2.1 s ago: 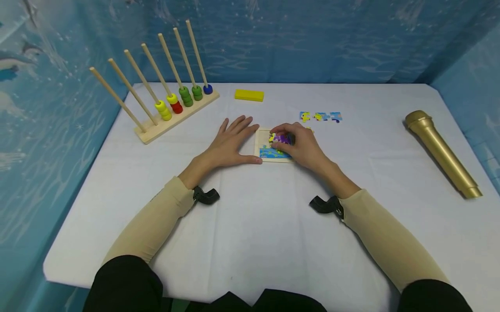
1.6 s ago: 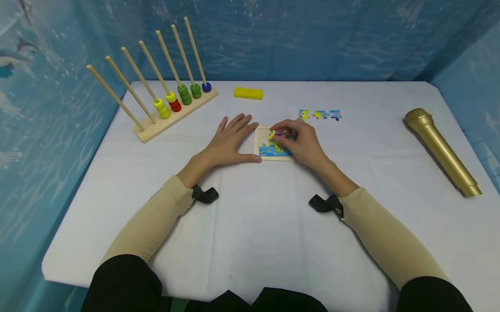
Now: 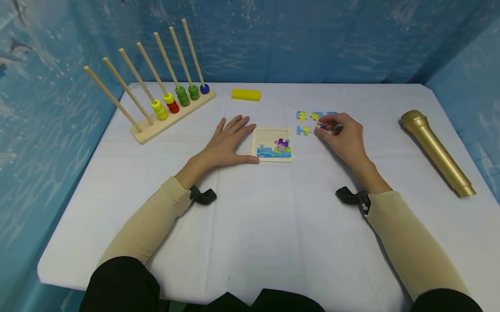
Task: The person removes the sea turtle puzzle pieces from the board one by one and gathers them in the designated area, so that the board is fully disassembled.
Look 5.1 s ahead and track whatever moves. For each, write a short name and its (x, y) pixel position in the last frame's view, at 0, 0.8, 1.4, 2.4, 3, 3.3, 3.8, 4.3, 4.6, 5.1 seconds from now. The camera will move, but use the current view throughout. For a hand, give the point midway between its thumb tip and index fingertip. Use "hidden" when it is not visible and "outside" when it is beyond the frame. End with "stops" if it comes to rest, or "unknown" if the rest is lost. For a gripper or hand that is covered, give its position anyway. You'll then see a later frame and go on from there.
purple and blue puzzle piece: (283, 143) (284, 142) (287, 139) (339, 131) stops
right hand: (327, 125) (294, 145) (299, 140) (350, 128) (347, 123) (328, 124) (289, 145) (271, 149) (272, 151) (272, 154)

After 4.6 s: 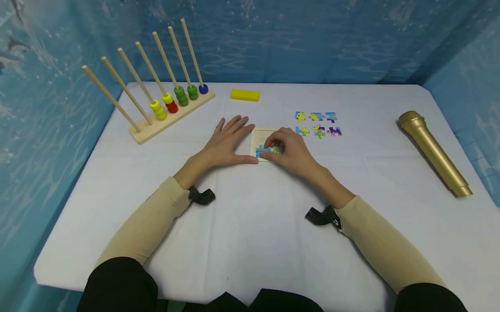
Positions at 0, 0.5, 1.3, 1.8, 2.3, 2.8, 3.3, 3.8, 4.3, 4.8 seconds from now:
blue corner puzzle piece: (260, 152) (262, 152) (261, 151) (262, 151) (262, 148) (293, 143) (303, 148) stops
right hand: (271, 152) (271, 154) (267, 152) (267, 152) (266, 148) (301, 137) (311, 141) (308, 145) (285, 149) (284, 155)

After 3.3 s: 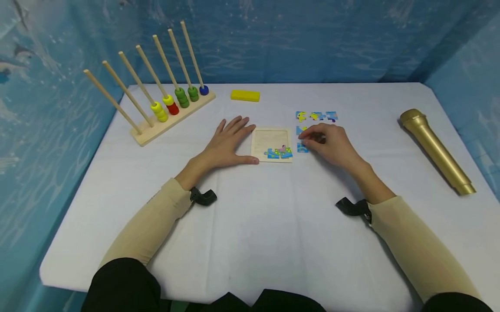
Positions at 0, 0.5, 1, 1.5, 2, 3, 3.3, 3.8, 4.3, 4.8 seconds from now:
blue and green edge puzzle piece: (273, 153) (273, 153) (273, 153) (271, 153) (271, 153) (271, 153) (270, 152) (279, 147) (317, 144) (323, 144)
right hand: (311, 141) (308, 145) (285, 149) (283, 155) (284, 154) (283, 154) (280, 153) (289, 141) (325, 138) (332, 139)

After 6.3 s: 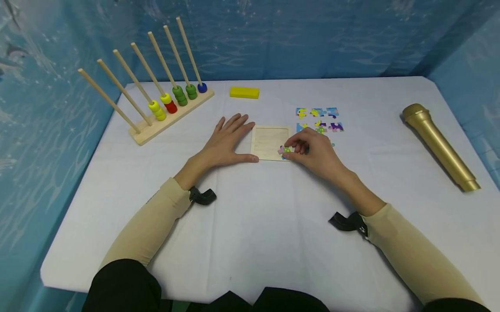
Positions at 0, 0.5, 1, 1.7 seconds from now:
pink, green and blue puzzle piece: (286, 151) (286, 151) (287, 152) (313, 146)
right hand: (293, 151) (293, 153) (295, 154) (321, 142)

